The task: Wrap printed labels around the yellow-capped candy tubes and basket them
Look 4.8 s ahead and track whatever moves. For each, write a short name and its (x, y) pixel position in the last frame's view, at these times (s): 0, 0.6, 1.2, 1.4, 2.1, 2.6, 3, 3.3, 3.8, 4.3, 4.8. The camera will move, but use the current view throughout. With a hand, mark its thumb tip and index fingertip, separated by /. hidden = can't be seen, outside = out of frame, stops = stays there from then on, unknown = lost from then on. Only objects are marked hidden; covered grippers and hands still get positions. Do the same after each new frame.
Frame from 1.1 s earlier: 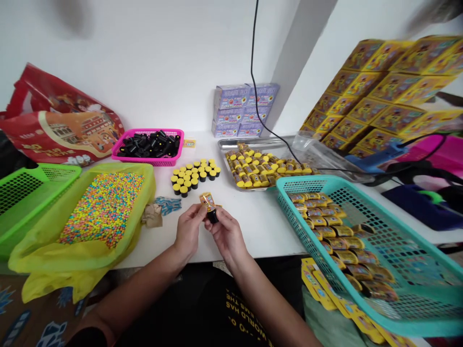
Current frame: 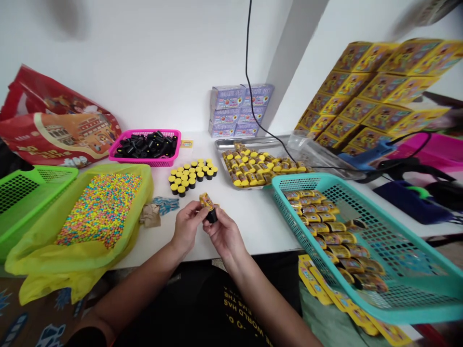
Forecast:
right hand: (216, 206)/(212, 210) (211, 218)/(216, 201) (207, 223)/(213, 203) (206, 224)/(212, 205) (209, 223)/(213, 210) (208, 221)/(215, 201) (205, 223)/(213, 201) (208, 221)/(212, 203) (212, 221)/(216, 204) (207, 221)/(214, 202) (206, 222)/(214, 204)

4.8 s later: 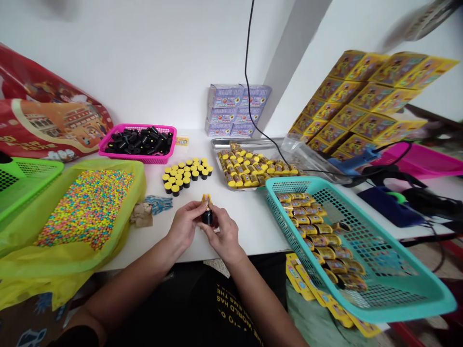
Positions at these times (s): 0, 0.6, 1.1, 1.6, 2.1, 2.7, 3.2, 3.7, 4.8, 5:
left hand: (208, 203)/(207, 207) (210, 204)/(210, 203) (207, 201)/(208, 202) (212, 209)/(212, 204) (215, 212)/(216, 208) (210, 212)/(213, 208) (207, 204)/(204, 208) (209, 205)/(205, 204) (209, 212)/(211, 206) (208, 211)/(212, 206)
right hand: (200, 223)/(208, 205) (205, 218)/(211, 206) (207, 217)/(212, 206) (209, 218)/(213, 207) (211, 219)/(217, 211) (209, 221)/(216, 213) (210, 220)/(213, 213) (210, 219)/(215, 210) (210, 225)/(209, 219) (210, 225)/(207, 221)

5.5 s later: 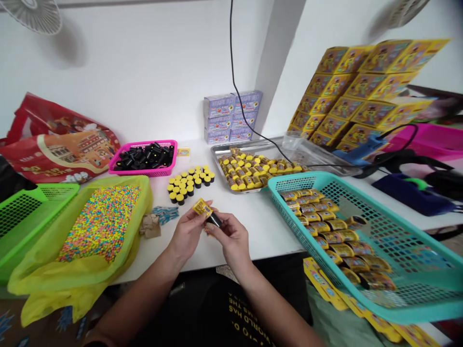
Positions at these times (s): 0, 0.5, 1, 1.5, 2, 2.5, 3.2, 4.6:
black candy tube with yellow cap: (213, 219) (212, 222) (208, 220) (209, 220) (211, 220) (212, 221) (207, 218) (189, 198)
yellow printed label sleeve: (203, 209) (204, 209) (202, 209) (202, 209) (204, 209) (203, 211) (202, 206) (196, 190)
left hand: (206, 214)/(210, 205) (208, 212)/(207, 218) (203, 209)/(205, 211) (204, 209)/(207, 211) (207, 212)/(208, 215) (213, 217)/(208, 214) (205, 212)/(205, 214) (188, 188)/(191, 195)
right hand: (210, 224)/(212, 216) (211, 226)/(214, 218) (210, 226)/(212, 217) (211, 226)/(212, 218) (211, 225)/(213, 217) (211, 225)/(212, 217) (206, 228)/(210, 212) (195, 195)/(197, 194)

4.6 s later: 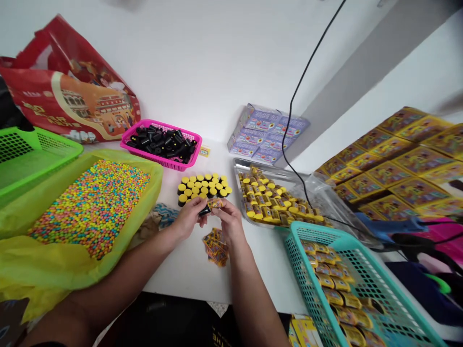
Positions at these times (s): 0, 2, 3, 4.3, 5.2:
black candy tube with yellow cap: (205, 210) (205, 211) (206, 214) (210, 222) (216, 223)
yellow printed label sleeve: (215, 203) (215, 204) (215, 206) (198, 213) (210, 212)
left hand: (208, 199)/(206, 207) (210, 222)/(210, 197) (215, 222)/(211, 212) (211, 238)/(212, 237) (220, 220)/(214, 216)
right hand: (213, 210)/(215, 209) (212, 208)/(208, 204) (208, 210)/(209, 205) (202, 221)/(201, 216) (213, 222)/(216, 214)

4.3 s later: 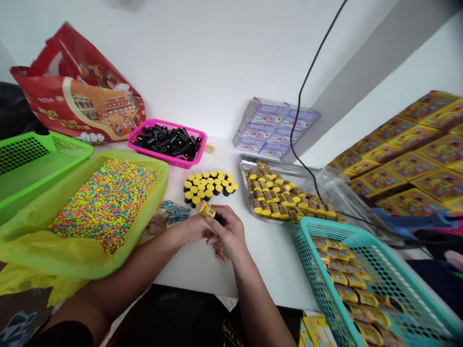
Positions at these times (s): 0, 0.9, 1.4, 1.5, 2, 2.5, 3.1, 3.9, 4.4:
yellow printed label sleeve: (205, 209) (217, 208) (215, 203) (215, 202) (216, 202) (215, 206) (211, 205) stops
left hand: (219, 234)/(220, 233) (227, 216)/(221, 212) (220, 206)/(219, 205) (222, 206)/(220, 207) (220, 203)/(219, 205) (223, 209)/(219, 206) (217, 201)/(210, 206) (216, 201)/(212, 205) (222, 211)/(216, 206)
right hand: (209, 217)/(208, 213) (220, 219)/(223, 211) (217, 217)/(221, 210) (216, 217)/(220, 211) (215, 217)/(219, 211) (215, 218)/(218, 213) stops

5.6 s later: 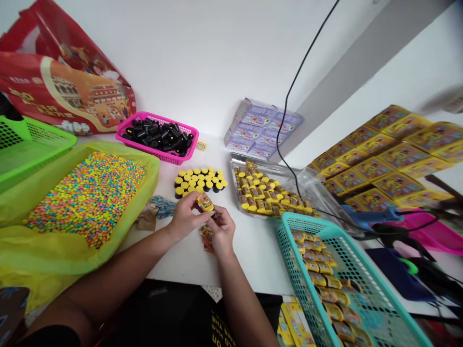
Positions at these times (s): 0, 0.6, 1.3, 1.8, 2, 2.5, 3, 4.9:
black candy tube with yellow cap: (211, 212) (212, 208) (211, 210) (210, 211) (210, 211) (207, 208) (232, 206) (233, 214)
yellow printed label sleeve: (205, 202) (203, 198) (203, 200) (200, 198) (200, 197) (196, 197) (185, 194) (181, 184)
left hand: (214, 214)/(207, 206) (210, 203)/(207, 201) (211, 205)/(205, 203) (209, 204)/(204, 201) (209, 203)/(203, 201) (208, 198)/(200, 198) (192, 183)/(188, 190) (177, 172)/(177, 182)
right hand: (206, 216)/(210, 209) (209, 214)/(216, 204) (206, 213)/(217, 209) (204, 214)/(210, 210) (204, 214)/(209, 209) (205, 214)/(209, 208) (229, 208)/(233, 205) (180, 190)/(187, 187)

